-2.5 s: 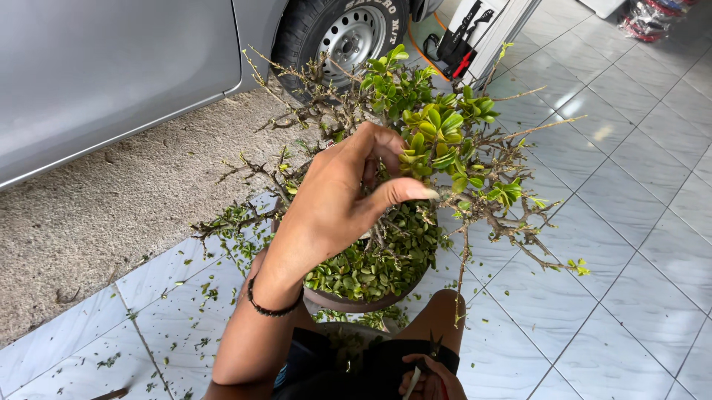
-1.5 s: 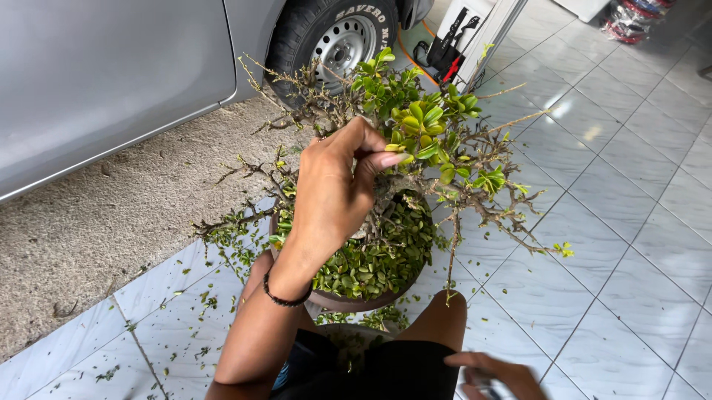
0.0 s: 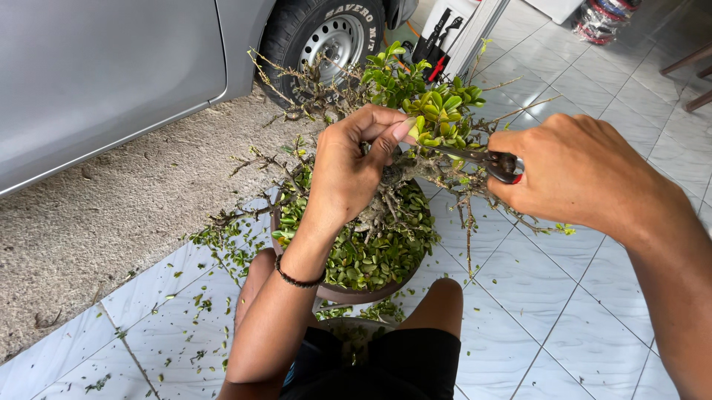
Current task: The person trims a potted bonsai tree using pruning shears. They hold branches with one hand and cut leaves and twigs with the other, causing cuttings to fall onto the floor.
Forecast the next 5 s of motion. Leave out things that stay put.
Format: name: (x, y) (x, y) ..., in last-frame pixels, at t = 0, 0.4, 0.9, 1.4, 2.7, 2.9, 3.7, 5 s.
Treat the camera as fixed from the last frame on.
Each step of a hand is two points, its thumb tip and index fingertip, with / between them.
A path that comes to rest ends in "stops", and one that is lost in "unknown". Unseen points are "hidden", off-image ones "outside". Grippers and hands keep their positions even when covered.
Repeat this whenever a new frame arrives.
pruning shears with red and white handles: (497, 163) (499, 165) (495, 158) (497, 158) (488, 150) (485, 150) (579, 135) (409, 347)
left hand: (408, 126)/(413, 129) (407, 126)/(414, 126) (413, 132)/(416, 121) (407, 136)/(415, 125) (405, 137)/(405, 132) (406, 138)/(404, 133) (420, 147)/(414, 142) (385, 143)/(409, 149)
right hand: (501, 180)/(526, 180) (501, 177)/(529, 180) (495, 174)/(528, 178) (505, 171)/(531, 177) (476, 166)/(523, 168) (471, 167)/(515, 168) (542, 139)/(577, 144) (397, 347)/(409, 343)

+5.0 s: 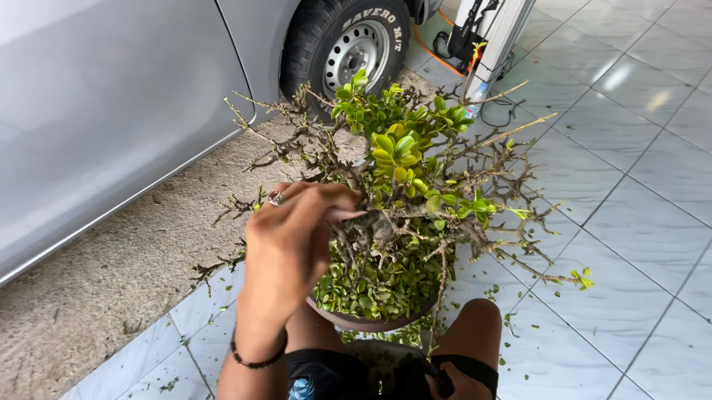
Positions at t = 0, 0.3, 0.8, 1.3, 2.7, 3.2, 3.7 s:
pruning shears with red and white handles: (438, 378) (435, 379) (437, 382) (438, 382) (439, 381) (440, 381) outside
left hand: (327, 199)/(350, 206) (388, 218)/(375, 207) (384, 212)/(370, 191) (385, 226)/(350, 230) (383, 199)/(360, 229) (264, 189)/(264, 195) (104, 361)/(131, 360)
right hand: (425, 377)/(439, 372) (422, 375)/(434, 373) (426, 373)/(435, 378) (426, 375)/(437, 377) (432, 380)/(442, 376) (432, 378)/(441, 375) outside

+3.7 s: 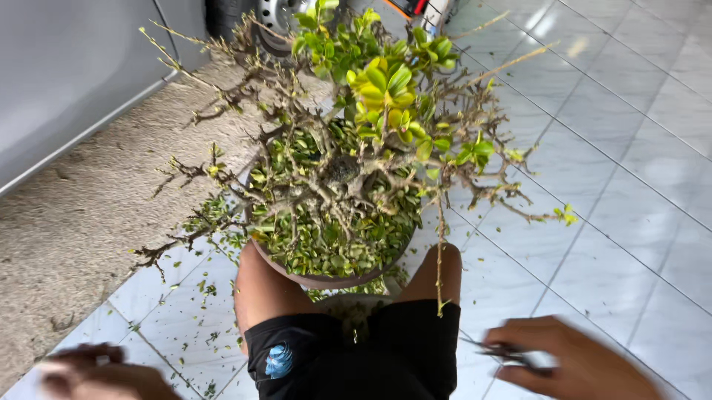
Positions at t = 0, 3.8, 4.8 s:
pruning shears with red and white handles: (510, 354) hidden (606, 173)
left hand: (44, 365)/(81, 358) (291, 280)/(286, 275) (345, 310)/(341, 305)
right hand: (496, 374)/(481, 348) (531, 138)/(596, 115) (655, 141)/(629, 142)

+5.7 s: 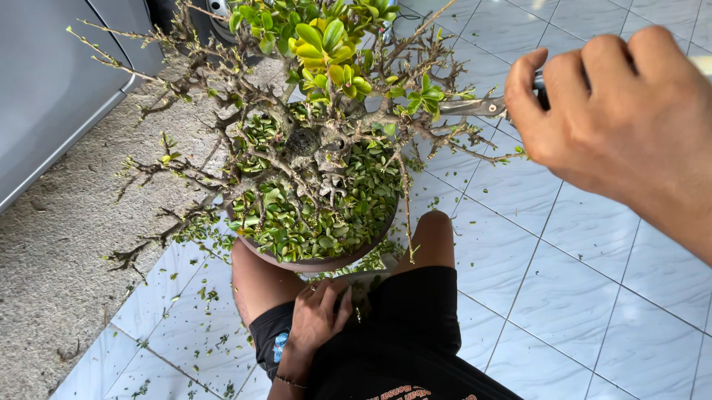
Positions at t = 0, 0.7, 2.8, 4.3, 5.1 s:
pruning shears with red and white handles: (528, 94) (512, 93) hidden (431, 283) (432, 285)
left hand: (348, 292)/(345, 286) (315, 299)/(311, 293) (313, 293)/(313, 291) (382, 129)/(379, 120) (382, 138)/(388, 134)
right hand: (567, 64)/(540, 72) (528, 104)/(557, 87) (566, 59)/(573, 113) (426, 286)/(413, 288) (426, 287)/(412, 288)

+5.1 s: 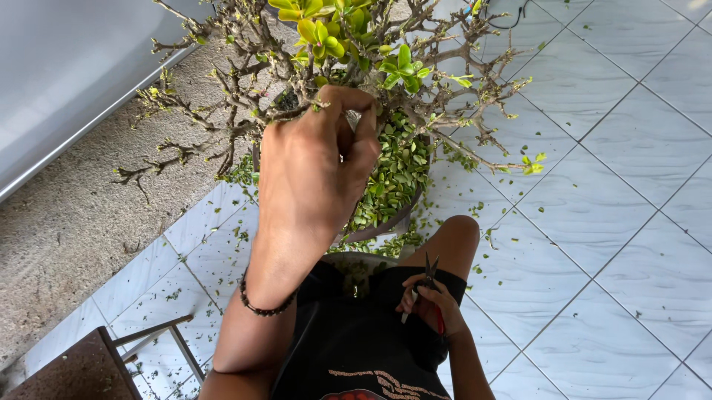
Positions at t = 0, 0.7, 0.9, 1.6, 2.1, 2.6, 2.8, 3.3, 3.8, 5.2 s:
pruning shears with red and white handles: (426, 289) (424, 288) (410, 278) (385, 218) (389, 207) (414, 238) (440, 258) hidden hidden (397, 295)
left hand: (357, 118)/(364, 116) (361, 179)/(368, 156) (355, 177)/(365, 156) (340, 210)/(352, 197) (345, 199)/(347, 197) (310, 218)/(310, 197) (309, 287)/(305, 270) (326, 291)/(324, 275) (340, 298)/(343, 283) (230, 239)/(225, 237)
right hand: (419, 288)/(405, 285) (417, 288)/(403, 285) (398, 275)/(390, 275) (371, 206)/(377, 191) (369, 210)/(364, 218) (390, 239)/(377, 221) (435, 261)/(411, 239) unknown

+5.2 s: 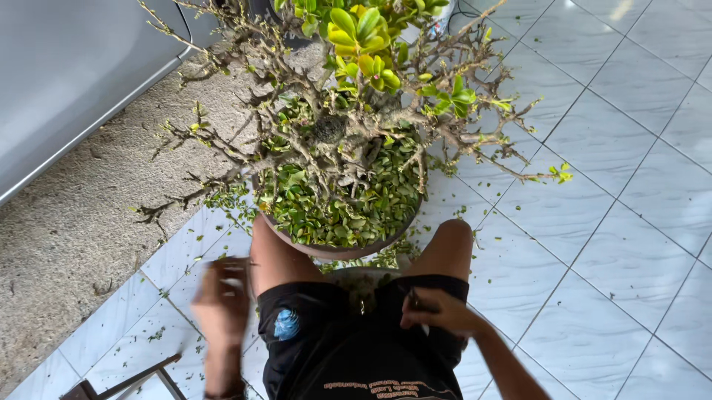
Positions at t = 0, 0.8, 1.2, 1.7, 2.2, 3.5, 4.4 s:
pruning shears with red and white handles: (416, 303) (402, 304) (411, 297) (448, 221) (456, 189) (476, 291) (472, 297)
left hand: (246, 266)/(241, 264) (233, 233)/(205, 235) (282, 242)/(275, 239) (282, 238)/(279, 254) (278, 243)/(271, 249) (252, 266)/(246, 263) (260, 255)/(254, 253)
right hand: (406, 311)/(404, 313) (389, 314)/(391, 298) (400, 291)/(410, 301) (428, 214)/(416, 219) (445, 179)/(428, 186) (470, 286)/(468, 279) (466, 287)/(458, 293)

